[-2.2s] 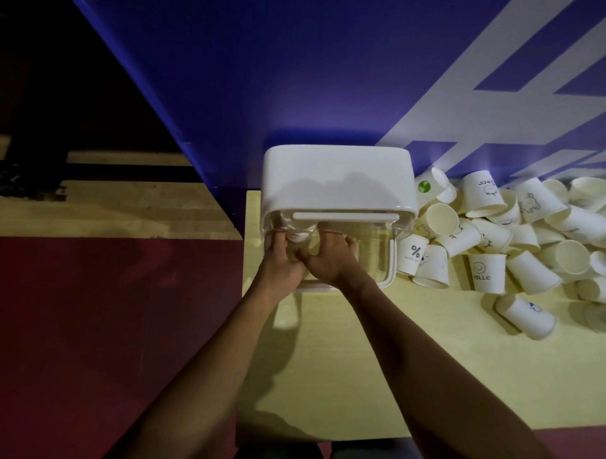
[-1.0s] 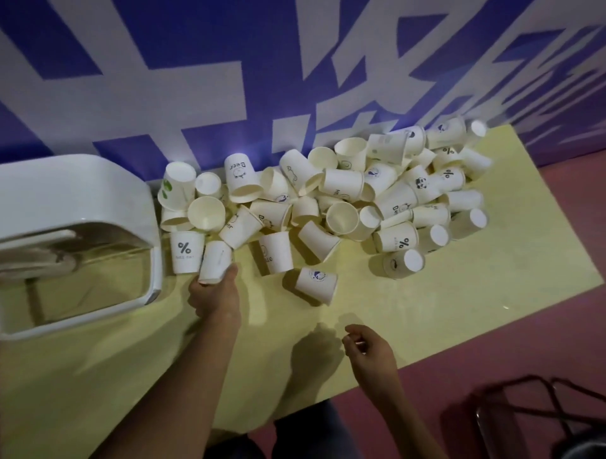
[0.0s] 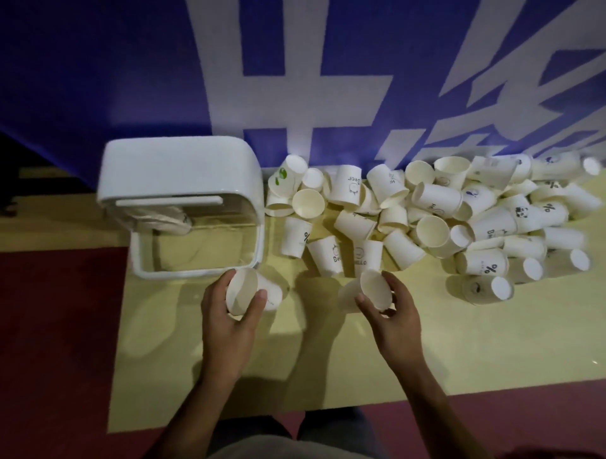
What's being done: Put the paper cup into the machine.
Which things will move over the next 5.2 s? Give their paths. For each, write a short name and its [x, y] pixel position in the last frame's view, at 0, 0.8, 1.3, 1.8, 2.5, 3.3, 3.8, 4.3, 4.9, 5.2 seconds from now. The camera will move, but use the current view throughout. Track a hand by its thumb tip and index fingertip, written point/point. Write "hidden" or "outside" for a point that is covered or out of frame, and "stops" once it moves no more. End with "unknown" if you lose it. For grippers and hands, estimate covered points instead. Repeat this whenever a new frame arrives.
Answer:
white paper cup with small print: [253, 292] [209, 251] hidden hidden hidden hidden hidden hidden hidden hidden
paper cup with blue logo: [366, 292] [250, 253] [232, 249] [231, 249] [226, 244] [226, 244] hidden hidden hidden hidden
white paper cup with black lettering: [326, 256] [326, 256] [326, 256] [326, 256] [330, 255] [233, 252] [219, 245] hidden hidden hidden
HELLO smiley paper cup: [368, 257] [368, 257] [368, 257] [368, 257] [368, 257] [368, 271] [282, 255] [229, 248] stops
left hand: [263, 292]/[237, 271] [229, 269]/[215, 235] [226, 275]/[208, 234] [222, 274]/[211, 234] [338, 237]/[319, 251] [255, 268]/[221, 238] [232, 261]/[214, 225] [229, 285]/[222, 232] [222, 266]/[204, 234] [281, 271]/[279, 244]
right hand: [361, 295]/[383, 272] [228, 263]/[266, 237] [207, 264]/[235, 231] [223, 264]/[240, 227] [393, 305]/[391, 297] [359, 256]/[378, 248] [266, 268]/[298, 238] [204, 264]/[231, 230] [270, 260]/[276, 250] [315, 279]/[352, 253]

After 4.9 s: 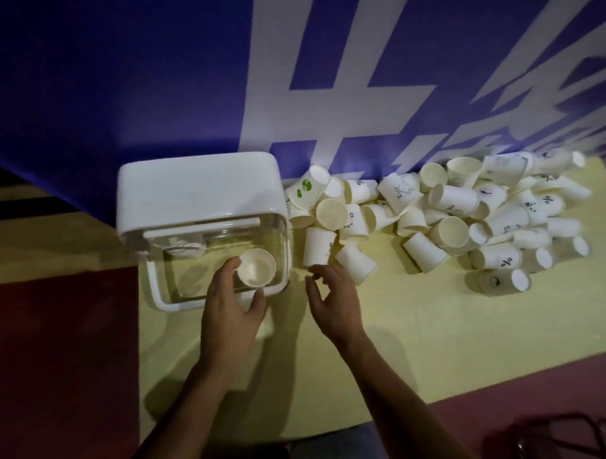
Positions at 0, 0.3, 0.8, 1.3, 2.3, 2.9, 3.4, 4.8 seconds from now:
white paper cup: [331, 214] [331, 214] [331, 214] [334, 212] [250, 262] hidden hidden hidden
Deer print paper cup: [356, 262] [356, 262] [359, 254] [423, 298] [327, 296] [261, 262] [252, 269] [247, 268]
Deer print paper cup: [354, 221] [354, 221] [354, 221] [354, 221] [354, 221] [354, 221] [354, 221] [376, 265]
left hand: [261, 291]/[238, 259] [326, 290]/[321, 262] [357, 274]/[349, 252] [355, 218]/[319, 210] [269, 277]/[235, 247] [275, 299]/[239, 252] [266, 298]/[238, 258] [394, 273]/[360, 243]
right hand: [307, 279]/[311, 267] [346, 291]/[378, 260] [358, 276]/[369, 246] [417, 303]/[428, 280] [328, 307]/[345, 280] [248, 288]/[269, 241] [250, 282]/[253, 242] [423, 265]/[440, 252]

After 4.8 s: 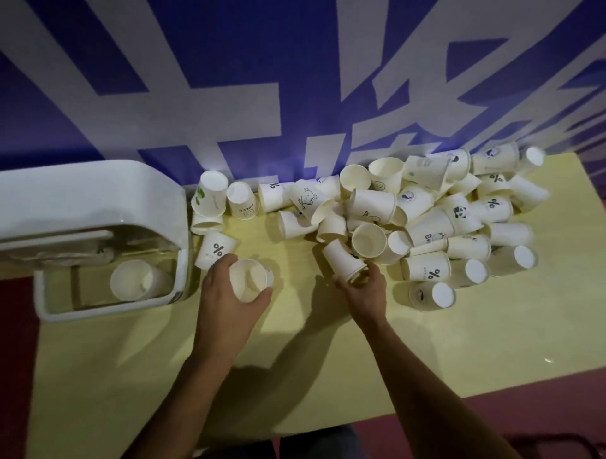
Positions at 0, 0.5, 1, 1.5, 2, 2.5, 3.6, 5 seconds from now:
Deer print paper cup: [250, 279] [148, 295] [122, 280] hidden hidden hidden hidden hidden
plain white paper cup: [345, 261] [268, 289] [188, 300] [119, 282] [136, 278] [136, 279] [136, 279] hidden
paper cup with green logo: [210, 193] [210, 193] [210, 193] [210, 193] [210, 193] [210, 186] [279, 273] [129, 280]
paper cup with percent sign: [215, 251] [215, 251] [215, 251] [215, 251] [215, 251] [215, 251] [229, 249] hidden
left hand: [271, 288]/[237, 255] [161, 307]/[124, 277] [124, 296]/[100, 259] [138, 310]/[108, 258] [124, 318]/[113, 274] [102, 324]/[88, 295] [245, 253]/[218, 239] [134, 312]/[108, 258]
right hand: [332, 277]/[361, 262] [249, 305]/[288, 274] [158, 317]/[207, 279] [85, 308]/[121, 261] [114, 297]/[125, 258] [211, 220]/[193, 196] [262, 289]/[286, 255] [97, 304]/[126, 261]

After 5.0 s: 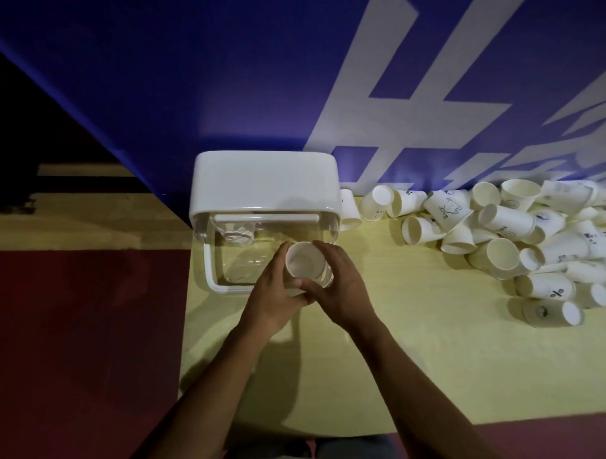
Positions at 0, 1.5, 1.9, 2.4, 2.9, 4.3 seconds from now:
paper cup with animal drawing: [447, 210] [448, 218] [508, 240] [490, 309] [357, 295] hidden
paper cup with small dark logo: [553, 313] [553, 313] [555, 313] [557, 319] [446, 293] [301, 260]
left hand: [318, 292]/[290, 240] [445, 231]/[471, 207] [536, 259]/[506, 224] [514, 328]/[482, 288] [385, 313]/[341, 269] [314, 293]/[288, 243]
right hand: [296, 280]/[313, 244] [578, 289]/[580, 284] [539, 328]/[560, 322] [546, 327]/[566, 315] [442, 317]/[468, 284] [289, 273]/[304, 240]

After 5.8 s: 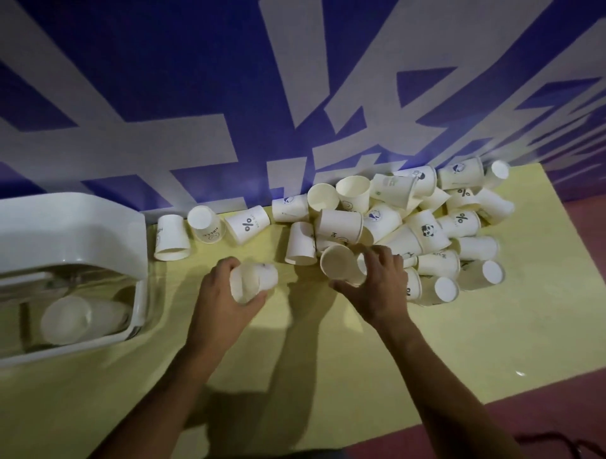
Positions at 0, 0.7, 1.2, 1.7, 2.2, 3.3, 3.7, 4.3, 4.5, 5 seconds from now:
paper cup with blue logo: [253, 281] [182, 331] outside [66, 321] hidden hidden hidden hidden hidden hidden
white paper cup: [339, 263] [290, 297] [120, 332] [54, 334] [64, 318] [59, 321] [59, 321] [59, 321] [59, 321] hidden
paper cup with percent sign: [247, 224] [247, 224] [247, 224] [247, 224] [247, 224] [264, 246] [266, 261] [216, 331] [152, 338] outside
HELLO smiley paper cup: [339, 226] [339, 226] [339, 226] [339, 226] [339, 226] [339, 226] [339, 226] [320, 224] [275, 250] [116, 334]
left hand: [266, 295]/[239, 265] [203, 347]/[170, 311] [9, 360]/outside [78, 343]/[55, 300] [67, 375]/[41, 307] [274, 267]/[241, 238] [276, 279]/[241, 254] [242, 341]/[203, 313] [188, 351]/[145, 315] outside
right hand: [331, 286]/[359, 252] [268, 317]/[300, 289] [79, 365]/[126, 314] outside/[58, 311] [27, 348]/[54, 298] [326, 364]/[320, 355] [359, 265]/[380, 236] [319, 257]/[342, 214] [269, 276]/[301, 236] [83, 353]/[140, 304]

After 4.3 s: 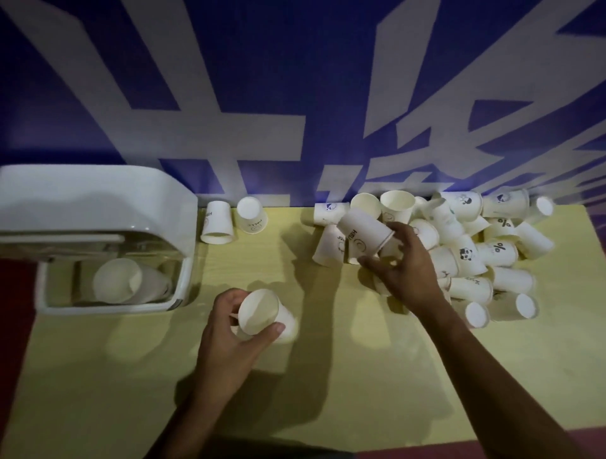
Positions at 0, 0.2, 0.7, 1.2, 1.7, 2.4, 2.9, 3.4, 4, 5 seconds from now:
paper cup with percent sign: [264, 314] [213, 309] [39, 292] [123, 280] hidden hidden hidden hidden hidden hidden
HELLO smiley paper cup: [365, 231] [326, 249] [176, 301] [125, 282] [121, 278] [127, 282] stops
white paper cup with faint print: [329, 246] [329, 246] [329, 246] [329, 246] [329, 246] [329, 246] [329, 246] [333, 244] [342, 309] [132, 308]
Deer print paper cup: [441, 262] [441, 262] [441, 262] [441, 262] [441, 262] [441, 262] [441, 262] [441, 262] [430, 267] [233, 301]
left hand: [282, 329]/[250, 297] [236, 329]/[203, 289] [71, 311]/[28, 267] [138, 299]/[112, 257] [124, 319]/[104, 262] [108, 323]/[76, 277] [300, 299]/[279, 267] [348, 258]/[315, 252] [359, 327]/[326, 288] [154, 328]/[124, 284]
right hand: [361, 262]/[388, 225] [320, 271]/[352, 239] [154, 312]/[202, 278] [83, 306]/[138, 259] [70, 300]/[113, 258] [107, 299]/[132, 257] [285, 377]/[279, 373] [403, 364]/[398, 360] [443, 245]/[433, 271] [207, 322]/[249, 284]

